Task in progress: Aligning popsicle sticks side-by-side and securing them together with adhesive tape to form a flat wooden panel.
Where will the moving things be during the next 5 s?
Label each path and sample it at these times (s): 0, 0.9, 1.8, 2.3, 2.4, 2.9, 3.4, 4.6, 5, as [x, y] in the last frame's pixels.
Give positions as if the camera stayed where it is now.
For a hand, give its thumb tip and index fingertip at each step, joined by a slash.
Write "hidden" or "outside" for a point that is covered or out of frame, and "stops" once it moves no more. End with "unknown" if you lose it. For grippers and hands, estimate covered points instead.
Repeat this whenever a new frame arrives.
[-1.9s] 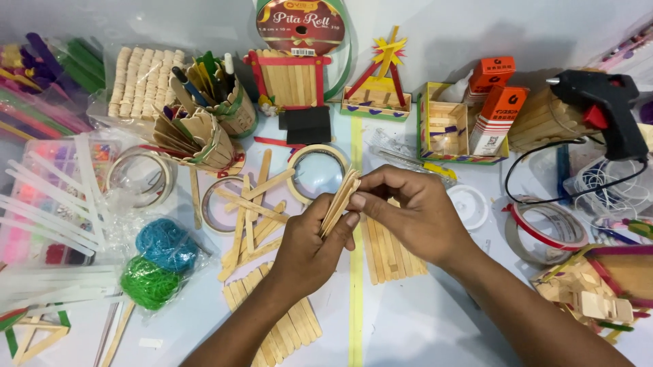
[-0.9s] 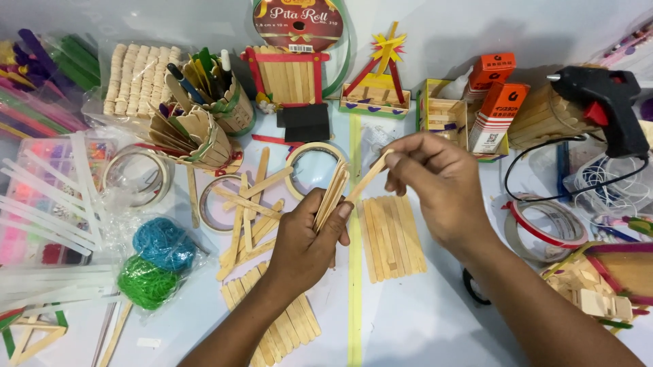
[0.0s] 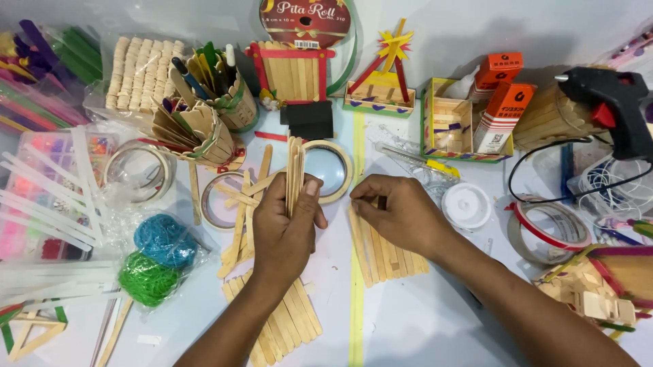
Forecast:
bundle of popsicle sticks: [295, 178] [170, 152] [177, 153] [313, 190] [334, 202] [343, 200] [344, 201] [351, 209] [351, 209]
left hand: [308, 183]/[320, 188] [197, 159]/[217, 155] [204, 159]/[224, 154] [325, 205]/[335, 219] [341, 216]/[344, 221] [349, 215]/[354, 217] [352, 214]/[355, 216] [364, 222]/[368, 214] [361, 221]/[373, 210]
right hand: [361, 204]/[354, 198] [368, 292]/[345, 223] [368, 287]/[354, 215] [410, 220]/[403, 189] [430, 223]/[417, 195] [432, 241]/[419, 205] [429, 241]/[419, 205] [386, 204]/[378, 206] [383, 199]/[376, 202]

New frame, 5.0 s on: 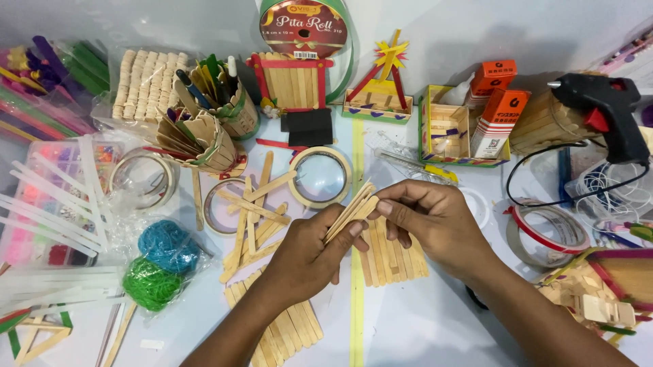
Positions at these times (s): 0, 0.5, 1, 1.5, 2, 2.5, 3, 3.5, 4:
bundle of popsicle sticks: [349, 214] [347, 214] [322, 193] [300, 184] [298, 181] [317, 214] [424, 268] [493, 215] [484, 216]
wooden popsicle stick: hidden [357, 210] [366, 195] [361, 201] [335, 255] [335, 255] [335, 255] [336, 255] [345, 250]
left hand: [359, 226]/[371, 215] [357, 225]/[357, 215] [330, 204]/[336, 197] [310, 190]/[318, 187] [305, 189]/[314, 186] [337, 235]/[307, 250] [403, 304]/[403, 296] [330, 278]/[332, 234] [344, 276]/[339, 227]
right hand: [380, 204]/[373, 207] [389, 194]/[377, 195] [403, 176]/[394, 175] [397, 173]/[391, 168] [351, 211]/[345, 204] [418, 242]/[416, 233] [394, 295]/[375, 253] [472, 195]/[456, 222] [462, 203]/[444, 226]

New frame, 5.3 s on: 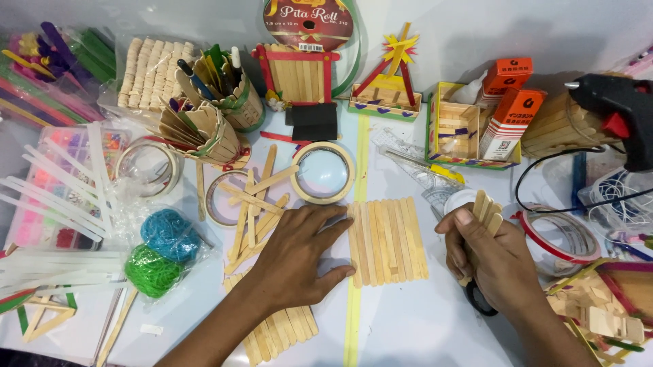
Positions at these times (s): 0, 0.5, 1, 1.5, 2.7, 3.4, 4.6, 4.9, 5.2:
bundle of popsicle sticks: [482, 224] [480, 224] [475, 240] [423, 235] [408, 234] [387, 217] [252, 184] [253, 185] [252, 177]
wooden popsicle stick: hidden hidden hidden hidden hidden [403, 239] [335, 251] stops
left hand: [352, 270]/[351, 221] [352, 270]/[351, 221] [376, 256]/[380, 235] [424, 265]/[419, 273] [411, 259]/[387, 273] [398, 245]/[395, 250] [258, 203]/[243, 182] [259, 206]/[242, 180] [271, 211]/[265, 181]
right hand: [461, 209]/[441, 232] [460, 211]/[440, 233] [471, 211]/[429, 227] [415, 233]/[420, 228] [413, 232]/[422, 227] [417, 226]/[419, 223] [364, 218]/[361, 204] [423, 225]/[419, 214] [437, 231]/[437, 224]

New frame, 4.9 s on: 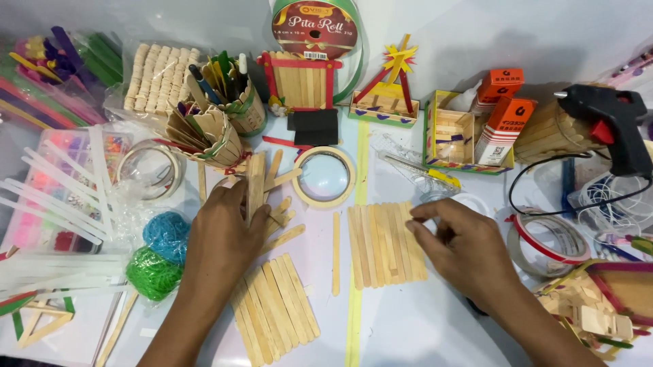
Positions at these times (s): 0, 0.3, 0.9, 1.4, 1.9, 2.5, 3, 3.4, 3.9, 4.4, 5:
wooden popsicle stick: [336, 254] [336, 254] [337, 251] [337, 251] [339, 251] [346, 249] [347, 248] stops
left hand: [261, 209]/[244, 184] [273, 214]/[268, 185] [343, 270]/[339, 227] [341, 285]/[336, 225] [340, 297]/[337, 222] [348, 297]/[342, 220] [347, 293]/[341, 221] [349, 293]/[343, 221] [356, 276]/[351, 232] [359, 280]/[354, 236] [362, 283]/[357, 237]
right hand: [421, 227]/[417, 216] [435, 233]/[434, 226] [431, 235]/[432, 228] [432, 237]/[432, 230] [428, 241]/[431, 231] [428, 243]/[428, 233] [427, 243]/[429, 233] [426, 242]/[428, 233] [438, 235]/[432, 227] [428, 244]/[421, 232] [425, 249]/[420, 235]

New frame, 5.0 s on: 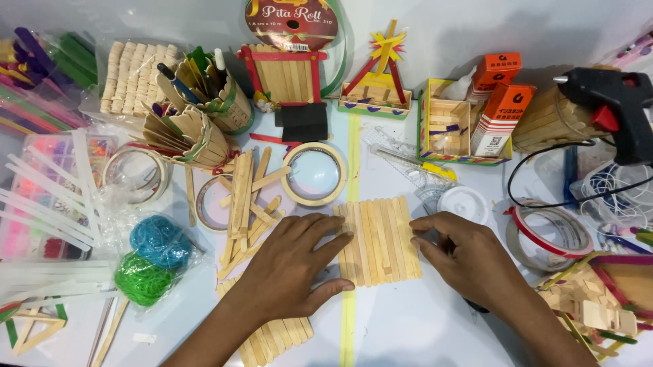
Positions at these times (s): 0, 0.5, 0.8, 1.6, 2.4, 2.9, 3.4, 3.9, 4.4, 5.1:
cream masking tape roll: [313, 174] [313, 174] [313, 174] [313, 174] [313, 163] [335, 190] [409, 184] [416, 199] [435, 234] [467, 250]
left hand: [354, 285]/[348, 237] [350, 281]/[343, 238] [353, 283]/[345, 240] [349, 286]/[346, 244] [304, 190]/[309, 190] [327, 226]/[336, 216] [327, 235]/[315, 235] [338, 220]/[345, 235] [356, 232]/[346, 250] [333, 243]/[317, 263]
right hand: [420, 246]/[416, 231] [420, 243]/[413, 229] [419, 242]/[414, 230] [420, 242]/[413, 230] [425, 236]/[419, 224] [387, 228]/[389, 174] [440, 198]/[429, 178] [437, 212]/[429, 187] [448, 225]/[428, 210] [461, 253]/[427, 242]

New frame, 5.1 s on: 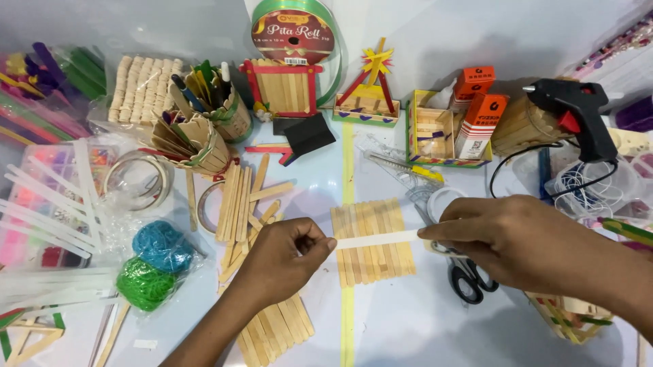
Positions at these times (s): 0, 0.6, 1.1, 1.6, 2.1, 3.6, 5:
cream masking tape roll: [454, 241] [472, 240] [485, 239] [487, 240] [488, 237] [488, 232] [445, 225]
left hand: [331, 240]/[317, 259] [331, 241]/[319, 257] [324, 243]/[319, 249] [324, 246]/[318, 253] [322, 243]/[317, 252] [378, 300]/[343, 242] [428, 306]/[401, 236]
right hand: [449, 244]/[418, 235] [441, 239]/[433, 244] [439, 245]/[429, 247] [441, 247]/[431, 249] [442, 245]/[430, 247] [433, 250]/[424, 253] [472, 229]/[447, 234]

